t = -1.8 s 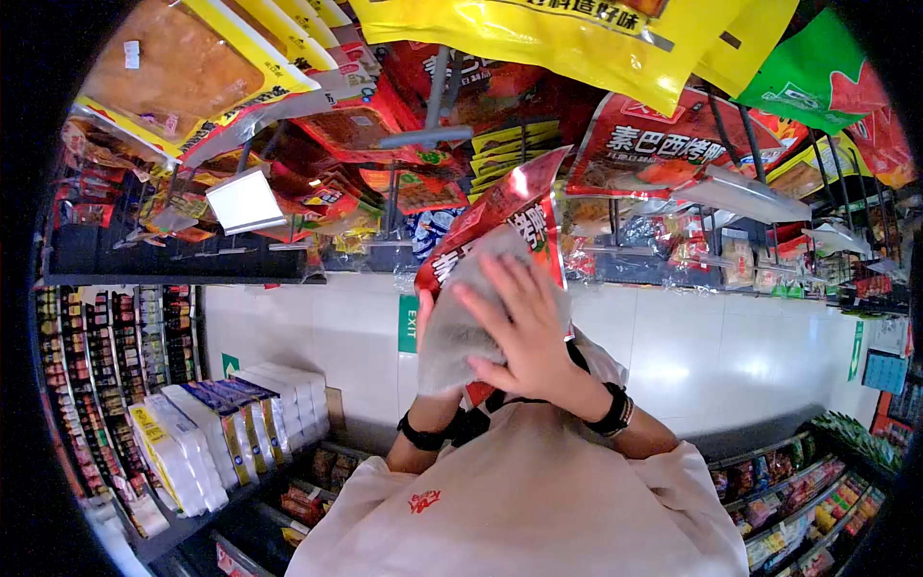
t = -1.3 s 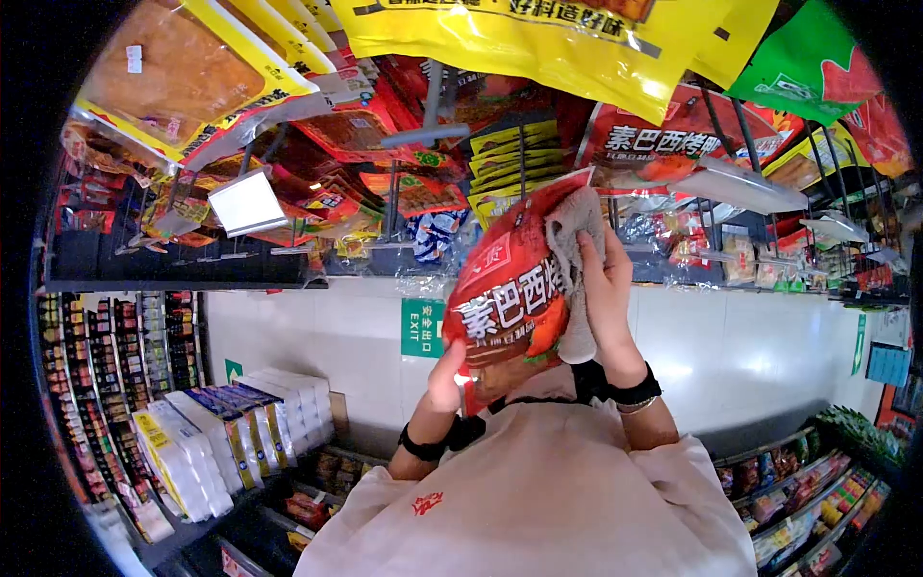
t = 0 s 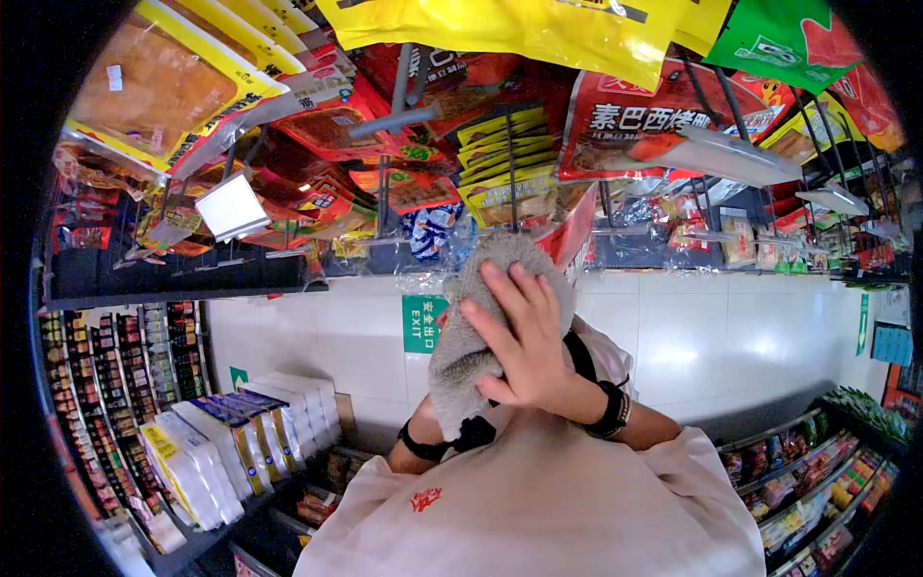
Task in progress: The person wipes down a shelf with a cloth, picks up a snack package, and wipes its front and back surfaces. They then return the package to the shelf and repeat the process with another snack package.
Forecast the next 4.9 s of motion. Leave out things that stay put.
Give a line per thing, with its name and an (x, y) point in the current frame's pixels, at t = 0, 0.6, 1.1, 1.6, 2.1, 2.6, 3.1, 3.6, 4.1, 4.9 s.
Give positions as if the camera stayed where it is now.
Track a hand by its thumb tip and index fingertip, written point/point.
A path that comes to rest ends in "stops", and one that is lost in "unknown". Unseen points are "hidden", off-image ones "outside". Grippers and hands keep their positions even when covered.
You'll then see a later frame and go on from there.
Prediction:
gray cleaning cloth: (479, 325) (583, 316) (587, 262) (677, 272) (663, 279) (663, 283) (649, 270) (660, 276) (520, 331) (492, 348)
red vegetarian roast duck snack package: (555, 267) (509, 344) (510, 335) (510, 313) (576, 326) (584, 295) (575, 270) (503, 260) (519, 249) (478, 227)
left hand: (449, 347)/(482, 300) (443, 343)/(514, 325) (426, 338)/(481, 311) (375, 317)/(421, 294) (478, 312)/(538, 291) (462, 278)/(526, 254) (541, 328)/(558, 304) (459, 290)/(508, 269) (455, 284)/(494, 256) (415, 260)/(465, 240)
right hand: (475, 383)/(465, 305) (527, 300)/(551, 249) (583, 255)/(574, 227) (704, 251)/(687, 224) (650, 274)/(653, 247) (663, 279)/(671, 243) (663, 233)/(645, 225) (673, 279)/(679, 260) (503, 369)/(483, 319) (502, 384)/(471, 342)

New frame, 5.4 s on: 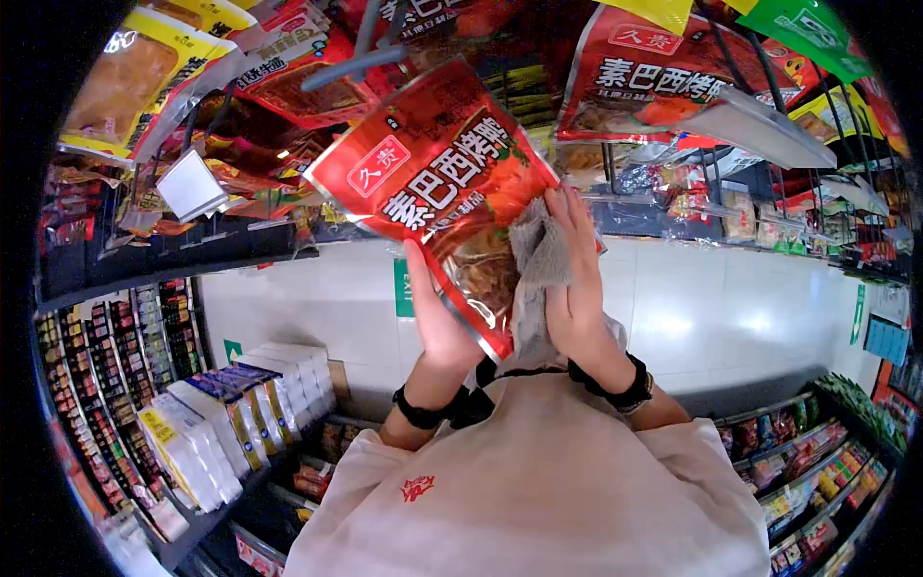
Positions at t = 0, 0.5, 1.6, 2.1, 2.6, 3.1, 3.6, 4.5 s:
gray cleaning cloth: (539, 274) (528, 268) (518, 288) (574, 249) (585, 256) (541, 285) (635, 234) (706, 200)
red vegetarian roast duck snack package: (454, 202) (494, 209) (519, 207) (500, 227) (511, 268) (532, 225) (553, 281) (616, 281)
left hand: (411, 239)/(466, 203) (494, 285)/(523, 264) (490, 277)/(512, 246) (482, 279)/(514, 255) (459, 286)/(484, 240) (492, 296)/(510, 259) (522, 303)/(547, 278) (542, 298)/(578, 277)
right hand: (552, 256)/(555, 196) (536, 267)/(535, 185) (508, 310)/(511, 232) (578, 213)/(609, 165) (592, 216)/(595, 195) (511, 332)/(507, 265) (652, 223)/(672, 151) (717, 223)/(698, 196)

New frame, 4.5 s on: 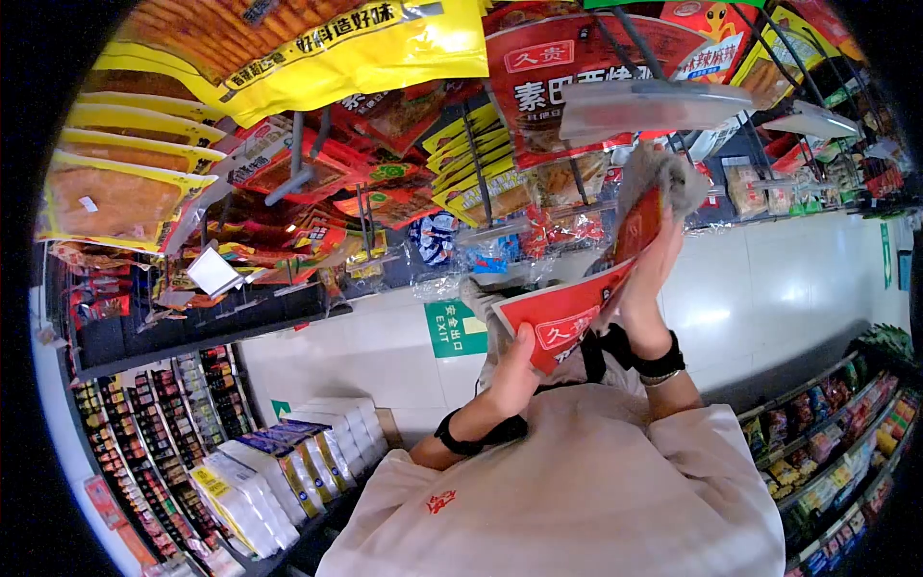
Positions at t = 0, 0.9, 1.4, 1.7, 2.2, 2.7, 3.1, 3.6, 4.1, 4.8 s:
gray cleaning cloth: (663, 188) (696, 270) (701, 272) (703, 279) (709, 309) (627, 279) (587, 268) (527, 239) (560, 246) hidden
red vegetarian roast duck snack package: (591, 288) (600, 160) (611, 143) (594, 128) (605, 128) stops
left hand: (515, 318)/(555, 293) (484, 109)/(521, 97) (491, 98)/(529, 86) (489, 73)/(518, 73) (498, 104)/(498, 93) (605, 288)/(611, 249) (565, 266)/(554, 245) (514, 229)/(513, 204) (567, 326)/(588, 286) (381, 103)/(331, 99)
right hand: (678, 207)/(658, 185) (724, 237)/(705, 237) (727, 243)/(710, 242) (732, 251)/(716, 243) (745, 289)/(730, 276) (667, 255)/(638, 230) (601, 251)/(604, 208) (586, 238)/(593, 209) (556, 271)/(548, 245) unknown

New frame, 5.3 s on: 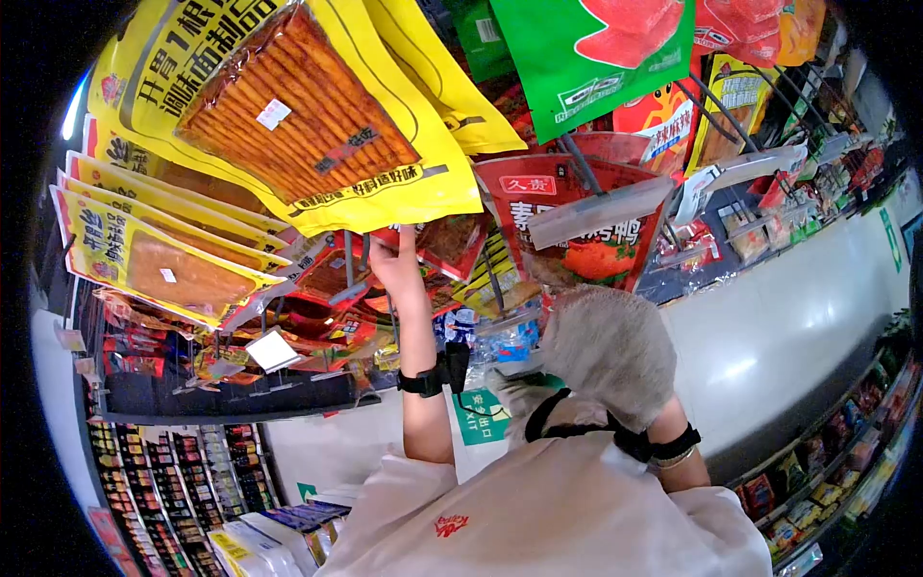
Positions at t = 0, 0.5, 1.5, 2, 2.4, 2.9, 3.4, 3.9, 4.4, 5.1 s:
gray cleaning cloth: hidden hidden (656, 460) (699, 470) (643, 434) (565, 388) (466, 379) (418, 389) (439, 378) (480, 352)
red vegetarian roast duck snack package: (440, 238) (417, 254) (409, 309) (417, 318) (414, 317) (432, 328) (454, 329) (440, 332) (426, 331) (440, 383)
left hand: (404, 218)/(388, 210) (376, 245)/(377, 237) (361, 340)/(356, 327) (366, 350)/(358, 333) (366, 352)/(357, 331) (391, 352)/(389, 332) (449, 381)/(448, 359) (414, 399)/(445, 371) (404, 381)/(444, 343) (420, 377)/(468, 353)

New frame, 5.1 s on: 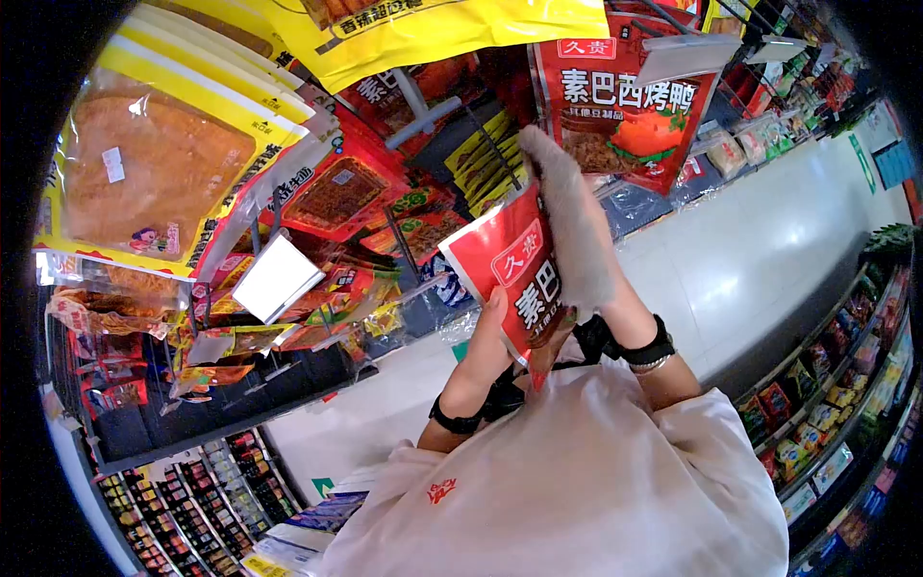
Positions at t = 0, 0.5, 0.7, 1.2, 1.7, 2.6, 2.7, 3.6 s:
gray cleaning cloth: (574, 224) (532, 249) (546, 233) (523, 277) (571, 268) (494, 318) (505, 299) (561, 258)
red vegetarian roast duck snack package: (519, 281) (531, 220) (508, 246) (478, 229) (495, 246) (472, 204) (468, 199) (480, 203)
left hand: (490, 279)/(534, 246) (486, 269)/(511, 234) (490, 267)/(521, 238) (427, 254)/(464, 220) (420, 267)/(463, 228) (446, 302)/(436, 260) (436, 284)/(457, 244) (497, 258)/(446, 233)
right hand: (550, 181)/(531, 136) (504, 275)/(483, 224) (533, 232)/(536, 179) (520, 297)/(537, 211) (581, 214)/(580, 186) (482, 350)/(466, 289) (493, 318)/(488, 251) (577, 231)/(591, 204)

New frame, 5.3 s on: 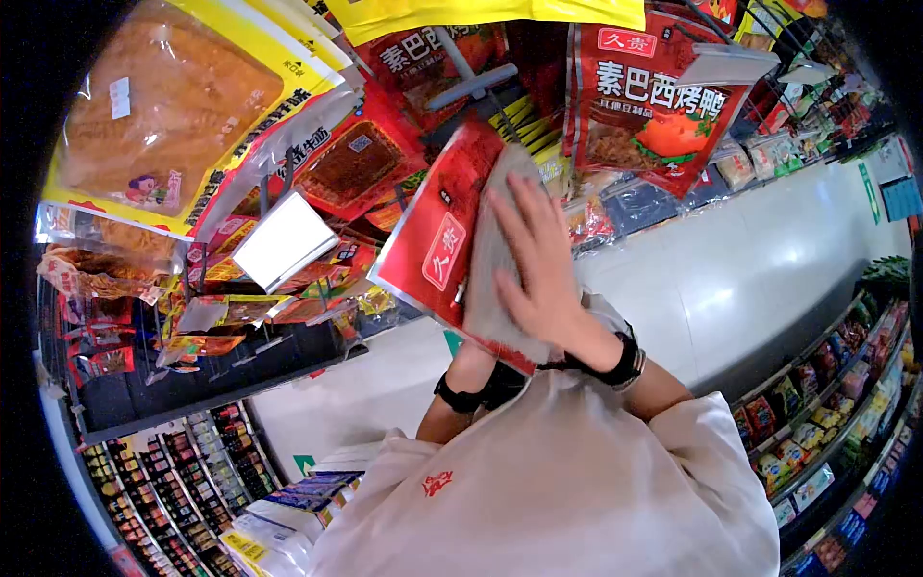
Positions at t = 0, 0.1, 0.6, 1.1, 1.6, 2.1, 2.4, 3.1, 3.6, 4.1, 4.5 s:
gray cleaning cloth: (505, 257) (512, 237) (494, 270) (517, 187) (563, 354) (534, 355) (585, 294) (681, 254) (752, 217) (753, 207) (746, 204)
red vegetarian roast duck snack package: (461, 245) (479, 252) (431, 225) (582, 247) (571, 234) (542, 207) (576, 190) (622, 184) (679, 144) (680, 133) (657, 110)
left hand: (503, 236)/(498, 207) (505, 221)/(493, 195) (484, 250)/(494, 220) (529, 237)/(536, 179) (523, 218)/(522, 161) (501, 199)/(487, 153) (531, 203)/(495, 165) (582, 196)/(570, 173) (636, 155)/(619, 129) (642, 142)/(623, 122) (619, 119)/(603, 100)
right hand: (496, 269)/(499, 195) (505, 229)/(513, 162) (491, 295)/(500, 216) (557, 206)/(546, 171) (537, 282)/(524, 250) (526, 323)/(533, 263) (590, 258)/(595, 224) (691, 223)/(694, 210) (761, 183)/(760, 179) (762, 175)/(759, 174) (744, 189)/(744, 172)

